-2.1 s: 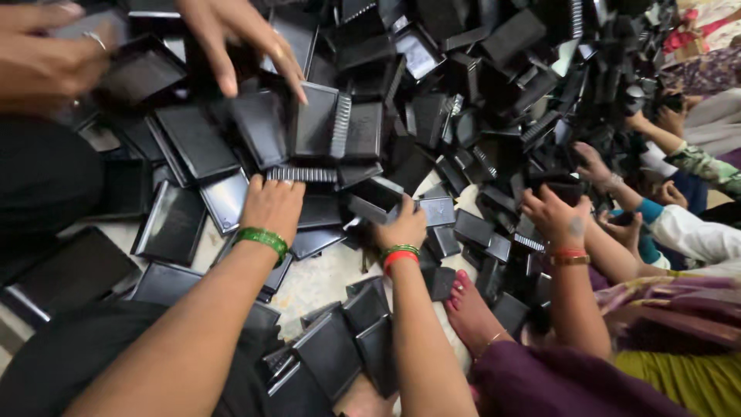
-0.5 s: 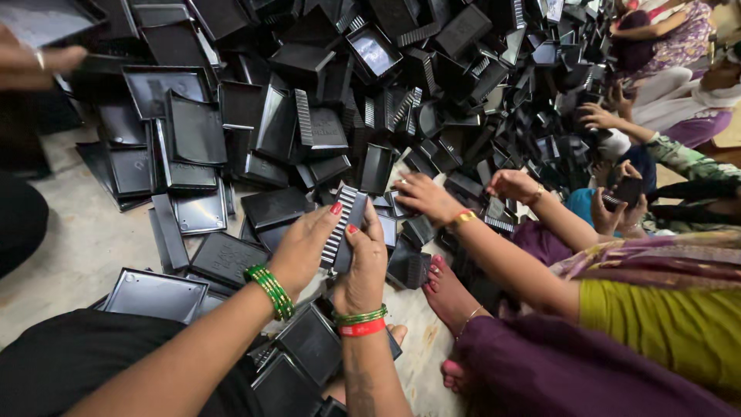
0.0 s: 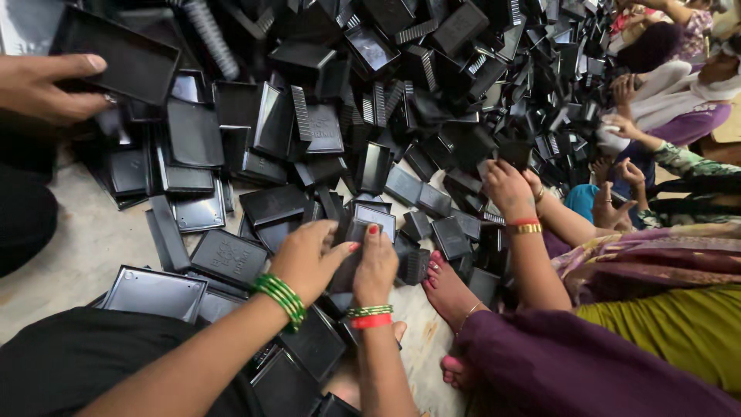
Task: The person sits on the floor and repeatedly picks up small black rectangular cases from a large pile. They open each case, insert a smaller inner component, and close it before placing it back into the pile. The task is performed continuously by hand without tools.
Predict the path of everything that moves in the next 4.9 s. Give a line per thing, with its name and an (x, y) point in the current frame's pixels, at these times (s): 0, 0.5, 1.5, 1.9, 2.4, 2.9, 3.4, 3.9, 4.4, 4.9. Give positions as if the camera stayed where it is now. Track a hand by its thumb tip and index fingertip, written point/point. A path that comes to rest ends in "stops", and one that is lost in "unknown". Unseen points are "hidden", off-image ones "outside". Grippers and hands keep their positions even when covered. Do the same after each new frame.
black plastic case with ribbed edge: (347, 261) (347, 383) stops
black plastic case with ribbed edge: hidden hidden (337, 213) (360, 226) (386, 236) (383, 235) (362, 235) (352, 235) (359, 237) (317, 404)
left hand: (348, 245)/(335, 229) (301, 224)/(288, 203) (319, 198)/(306, 207) (298, 199)/(270, 168) (338, 258)/(350, 247) (329, 247)/(334, 224) (361, 205)/(352, 200) (320, 185)/(347, 192) (370, 226)/(355, 223) (305, 267)/(286, 247)
right hand: (372, 225)/(362, 243) (371, 304)/(367, 307) (350, 195)/(351, 178) (363, 219)/(374, 204) (396, 216)/(397, 205) (411, 198)/(405, 191) (368, 235)/(368, 209) (348, 238)/(376, 193) (387, 227)/(377, 211) (338, 336)/(332, 338)

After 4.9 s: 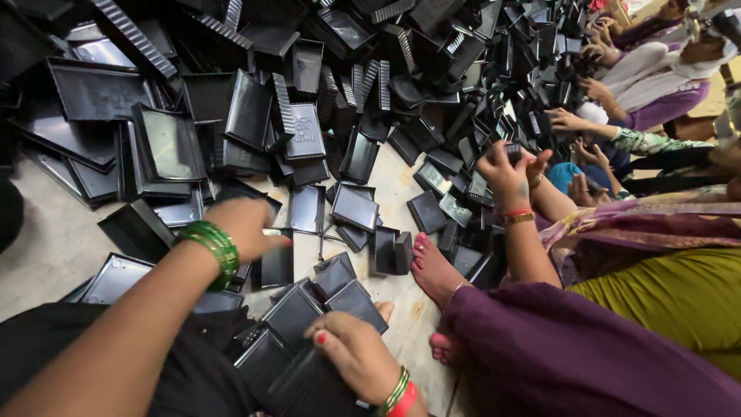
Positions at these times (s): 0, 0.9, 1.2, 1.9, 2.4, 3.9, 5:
black plastic case with ribbed edge: hidden (240, 207) (239, 206) (308, 222) (269, 215) (251, 242) (330, 221)
left hand: (291, 252)/(271, 233) (263, 242)/(262, 229) (263, 239)/(265, 228) (328, 218)/(310, 171) (299, 173)/(298, 159) (291, 222)/(266, 207) (321, 199)/(320, 184)
right hand: (326, 317)/(321, 320) (337, 243)/(360, 205) (431, 274)/(434, 261) (365, 215)/(358, 199) (367, 210)/(345, 187) (394, 253)/(404, 245) (340, 226)/(349, 187)

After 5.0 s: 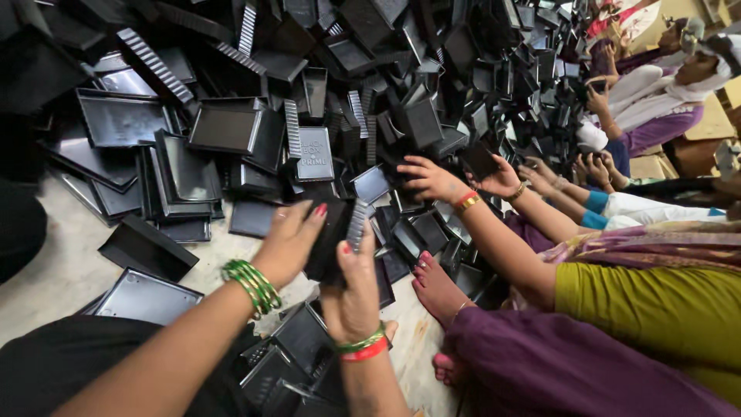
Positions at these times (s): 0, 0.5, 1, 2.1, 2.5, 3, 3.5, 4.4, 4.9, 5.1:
black plastic case with ribbed edge: (336, 240) (345, 239) (352, 235) (355, 235) (350, 234) (338, 235) outside stops
black plastic case outer shell: hidden hidden hidden hidden hidden hidden hidden (406, 236) (485, 265) (476, 261)
left hand: (327, 218)/(326, 203) (341, 216)/(356, 213) (343, 226)/(348, 205) (355, 239)/(349, 201) (346, 230)/(332, 197) (346, 230)/(320, 224) (285, 227)/(268, 216) (226, 323)/(232, 307) (206, 215)/(194, 199) (205, 218)/(141, 168)
right hand: (347, 246)/(355, 208) (350, 246)/(376, 205) (353, 244)/(383, 204) (363, 247)/(385, 202) (364, 245)/(367, 207) (346, 254)/(358, 227) (380, 381)/(364, 355) (405, 254)/(405, 241) (489, 287)/(476, 267) (484, 284)/(469, 264)

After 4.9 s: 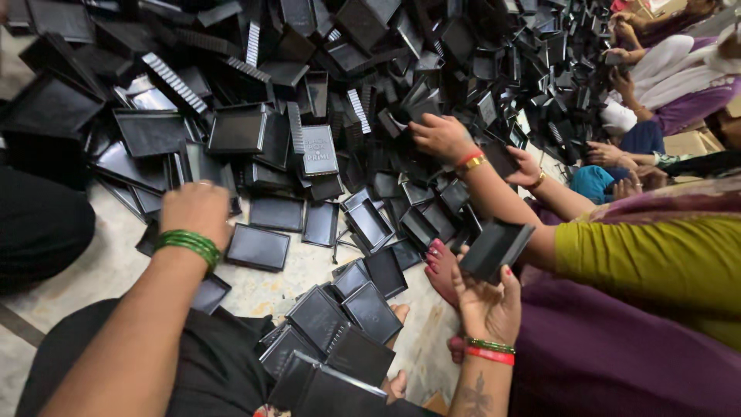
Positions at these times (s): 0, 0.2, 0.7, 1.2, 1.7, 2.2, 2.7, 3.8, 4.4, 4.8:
black plastic case outer shell: (496, 249) (485, 245) (492, 258) (481, 260) (488, 300) (287, 309) (275, 319) (275, 339) (298, 379) (308, 361)
black ribbed inner tray: hidden hidden hidden hidden (152, 178) (223, 296) (235, 310) (246, 318) (290, 366) (295, 352)
left hand: (229, 216)/(218, 202) (228, 218)/(171, 176) (234, 186)/(156, 160) (211, 202)/(135, 163) (180, 205)/(106, 154) (232, 328)/(241, 291) (248, 352)/(250, 301) (254, 340)/(245, 290) (277, 394)/(282, 332) (281, 407)/(284, 311)
right hand: (500, 270)/(487, 252) (494, 267)/(478, 249) (503, 277)/(479, 255) (497, 285)/(465, 254) (495, 334)/(468, 291) (286, 369)/(298, 292) (283, 399)/(292, 307) (286, 405)/(332, 318) (365, 339)/(341, 333) (308, 409)/(339, 321)

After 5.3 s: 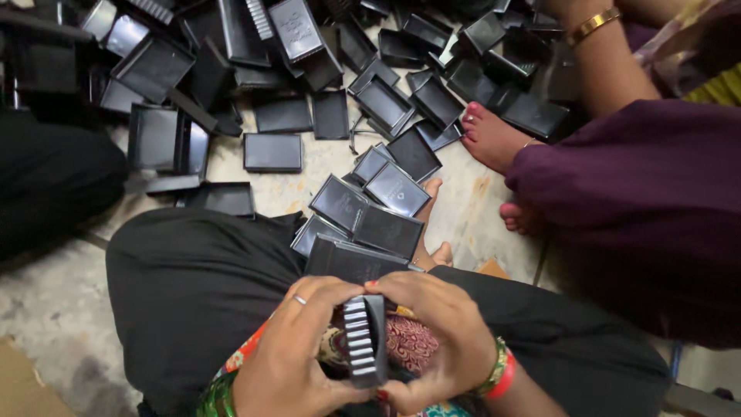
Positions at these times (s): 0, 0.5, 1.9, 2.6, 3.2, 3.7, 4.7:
black plastic case with ribbed edge: (388, 232) (388, 232) (388, 232) (388, 232) (388, 232) (388, 232) (405, 227)
black plastic case with ribbed edge: (336, 259) (336, 259) (336, 259) (336, 259) (328, 238) hidden hidden
black plastic case with ribbed edge: (368, 266) (368, 266) (368, 266) (368, 266) (343, 249) hidden hidden
black plastic case outer shell: (374, 341) (389, 351) (377, 312) (372, 297) (377, 269) (358, 254) (344, 229)
black ribbed inner tray: (358, 339) (368, 353) hidden hidden hidden hidden hidden
left hand: (374, 382)/(356, 292) (392, 396)/(367, 306) (370, 310)/(372, 297) (356, 288)/(345, 287) (366, 257)/(311, 242) (352, 239)/(297, 200) (341, 212)/(349, 223)
right hand: (381, 385)/(378, 288) (400, 401)/(387, 305) (387, 266)/(388, 270) (378, 290)/(389, 249) (387, 268)/(401, 236) (373, 261)/(404, 228) (384, 224)/(356, 227)

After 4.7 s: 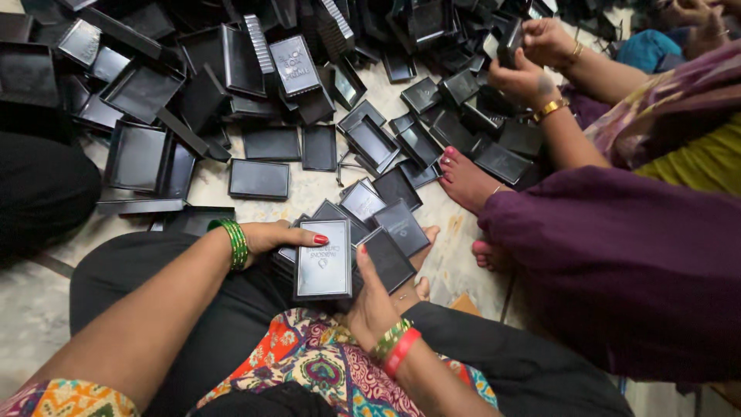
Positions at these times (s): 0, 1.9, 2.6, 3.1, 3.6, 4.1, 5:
black plastic case with embossed logo: (336, 218) (336, 218) (317, 235) (312, 244) (298, 250) (293, 234) hidden
black plastic case with embossed logo: (399, 228) (404, 230) (366, 246) (360, 253) (344, 252) (351, 217) hidden
black plastic case: (362, 202) (362, 202) (345, 206) (337, 213) (324, 220) (329, 194) hidden
left hand: (324, 242)/(327, 252) (0, 243)/outside (331, 218)/(300, 232) (334, 255)/(325, 241) (324, 254)/(313, 240) (319, 236)/(304, 211) outside
right hand: (364, 255)/(334, 256) (313, 275)/(343, 218) (360, 204)/(368, 189) (361, 208)/(357, 193) (332, 247)/(350, 208) (325, 248)/(351, 171) outside

